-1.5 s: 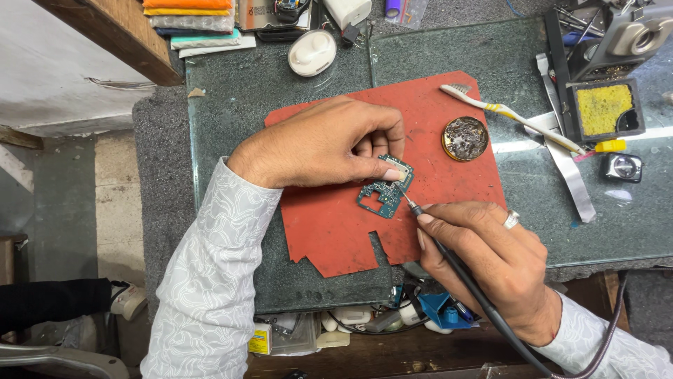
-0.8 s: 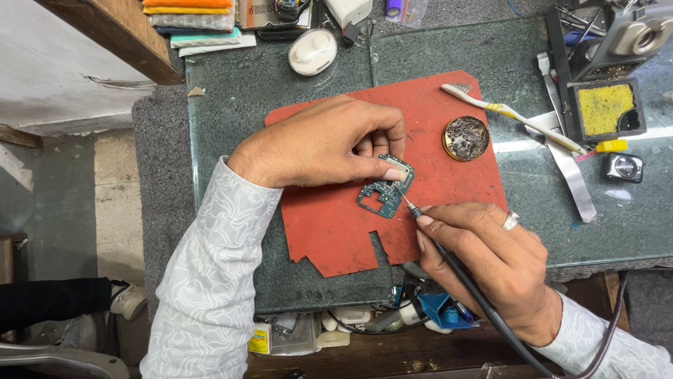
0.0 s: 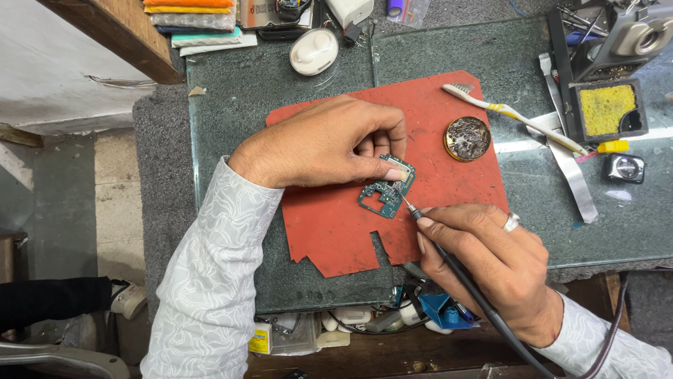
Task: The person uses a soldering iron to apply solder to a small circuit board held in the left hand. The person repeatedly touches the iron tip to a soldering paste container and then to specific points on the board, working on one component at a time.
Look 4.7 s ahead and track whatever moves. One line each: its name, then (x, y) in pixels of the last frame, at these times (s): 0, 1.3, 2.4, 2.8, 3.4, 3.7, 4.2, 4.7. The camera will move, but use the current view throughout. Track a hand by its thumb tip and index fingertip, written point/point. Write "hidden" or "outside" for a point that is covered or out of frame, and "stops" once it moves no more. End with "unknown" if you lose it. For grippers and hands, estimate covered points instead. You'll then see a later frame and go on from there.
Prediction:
small blue-green circuit board: (388, 188) (397, 175) (387, 182) (385, 175) (391, 184) stops
black soldering iron: (474, 290) (561, 231) (553, 226) (557, 226) (525, 255) (509, 263) (505, 258) (504, 259)
left hand: (403, 178)/(390, 160) (405, 164)/(390, 142) (403, 162)/(399, 155) (406, 163)/(401, 152) (405, 165)/(407, 152) (404, 169)/(401, 157) stops
right hand: (421, 234)/(427, 223) (506, 174)/(521, 168) (489, 170)/(497, 151) (502, 177)/(510, 161) (447, 226)/(452, 208) (442, 228)/(451, 215) (439, 226)/(446, 210) (438, 226)/(444, 210)

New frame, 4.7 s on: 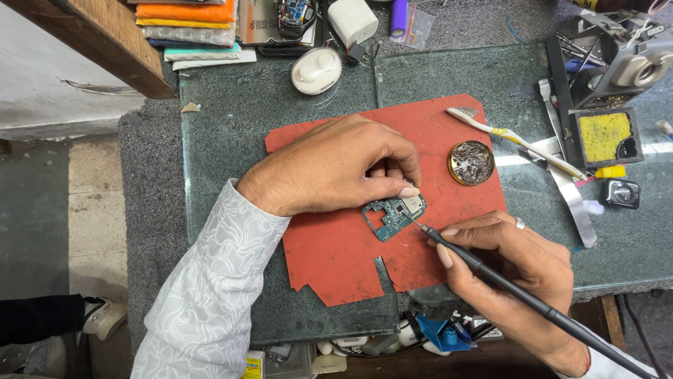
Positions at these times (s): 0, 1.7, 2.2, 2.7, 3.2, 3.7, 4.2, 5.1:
small blue-green circuit board: (394, 214) (396, 215) (394, 216) (396, 213) (412, 189) (416, 192) stops
black soldering iron: (513, 290) (513, 290) (514, 291) (526, 295) (555, 284) (531, 283) (516, 294) (513, 294)
left hand: (415, 196)/(408, 185) (414, 197)/(409, 186) (415, 199)/(409, 188) (414, 190)/(408, 182) (415, 158)/(403, 156) (417, 177)/(423, 160) (412, 173)/(430, 164) (416, 177)/(427, 166)
right hand: (444, 253)/(451, 237) (445, 253)/(453, 239) (455, 252)/(467, 239) (462, 254)/(470, 242) (500, 235)/(501, 223) (468, 243)/(475, 223) (460, 244)/(471, 230) (456, 248)/(466, 231)

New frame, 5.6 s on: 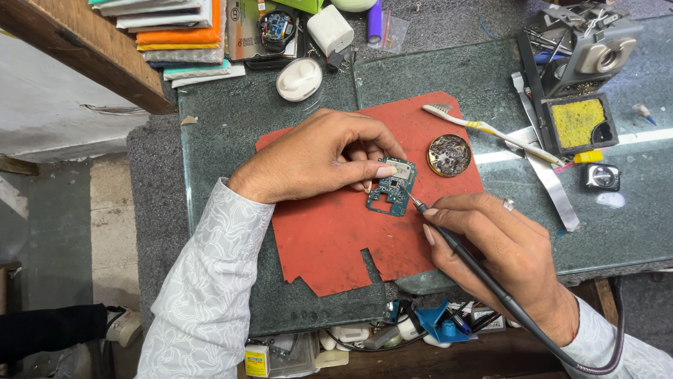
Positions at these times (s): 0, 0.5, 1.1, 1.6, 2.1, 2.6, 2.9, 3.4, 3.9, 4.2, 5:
black soldering iron: (480, 272) (478, 273) (479, 272) (481, 273) (482, 273) (495, 273) (498, 271) (504, 256) (498, 261) stops
right hand: (428, 232)/(436, 218) (428, 232)/(436, 218) (428, 232)/(435, 215) (430, 232)/(438, 217) (433, 230)/(439, 215) (438, 230)/(445, 217) (439, 227)/(446, 213) (443, 224)/(448, 209) (439, 225)/(444, 210) (437, 227)/(445, 211) (442, 224)/(448, 209)

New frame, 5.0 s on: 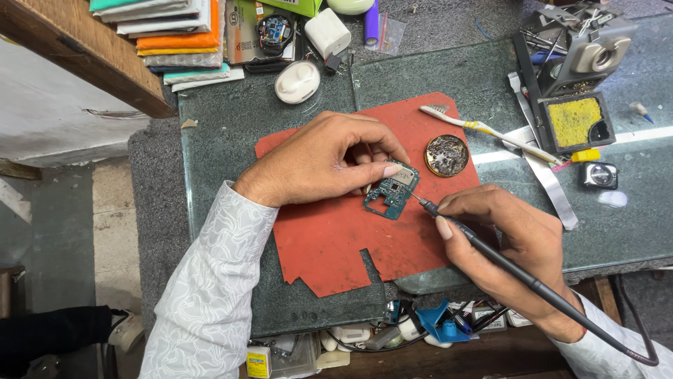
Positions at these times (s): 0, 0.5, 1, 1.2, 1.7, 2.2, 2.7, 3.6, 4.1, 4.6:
small blue-green circuit board: (392, 191) (393, 191) (391, 192) (386, 194) (382, 195) stops
black soldering iron: (504, 263) (502, 263) (509, 263) (537, 250) (520, 239) (513, 239) (513, 240) (507, 243) stops
right hand: (443, 225)/(449, 210) (441, 227)/(445, 212) (450, 221)/(457, 205) (478, 197)/(491, 183) (464, 192)/(474, 181) (457, 197)/(467, 186) stops

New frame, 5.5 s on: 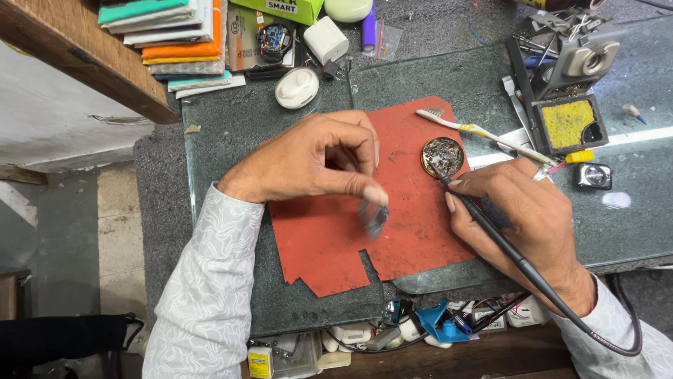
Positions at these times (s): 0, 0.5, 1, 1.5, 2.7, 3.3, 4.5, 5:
small blue-green circuit board: (374, 216) (355, 225) (351, 217) (343, 219) stops
black soldering iron: (502, 242) (504, 245) (509, 255) (459, 294) (438, 296) stops
left hand: (378, 202)/(361, 182) (374, 204)/(362, 171) (361, 233)/(357, 171) (352, 242)/(347, 200) (361, 238)/(347, 188) stops
right hand: (451, 200)/(461, 190) (451, 199)/(462, 190) (455, 206)/(465, 198) (410, 254)/(414, 241) (398, 262)/(402, 251) stops

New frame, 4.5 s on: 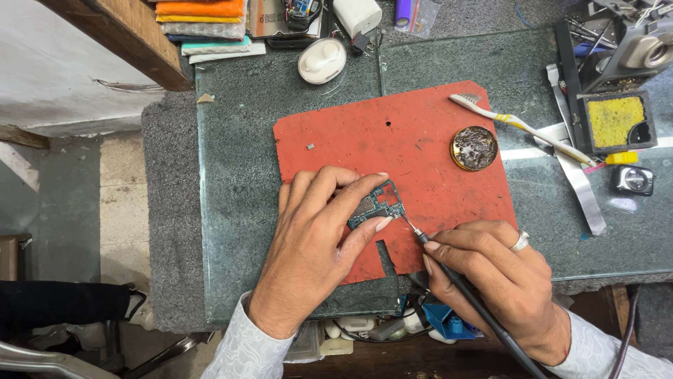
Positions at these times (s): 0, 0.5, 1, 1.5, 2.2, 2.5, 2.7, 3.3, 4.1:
left hand: (385, 231)/(380, 181) (386, 231)/(381, 179) (386, 230)/(382, 180) (386, 230)/(382, 180) (386, 229)/(381, 179) (385, 230)/(380, 181) (373, 212)/(379, 178) (367, 210)/(373, 172) (364, 210)/(377, 167)

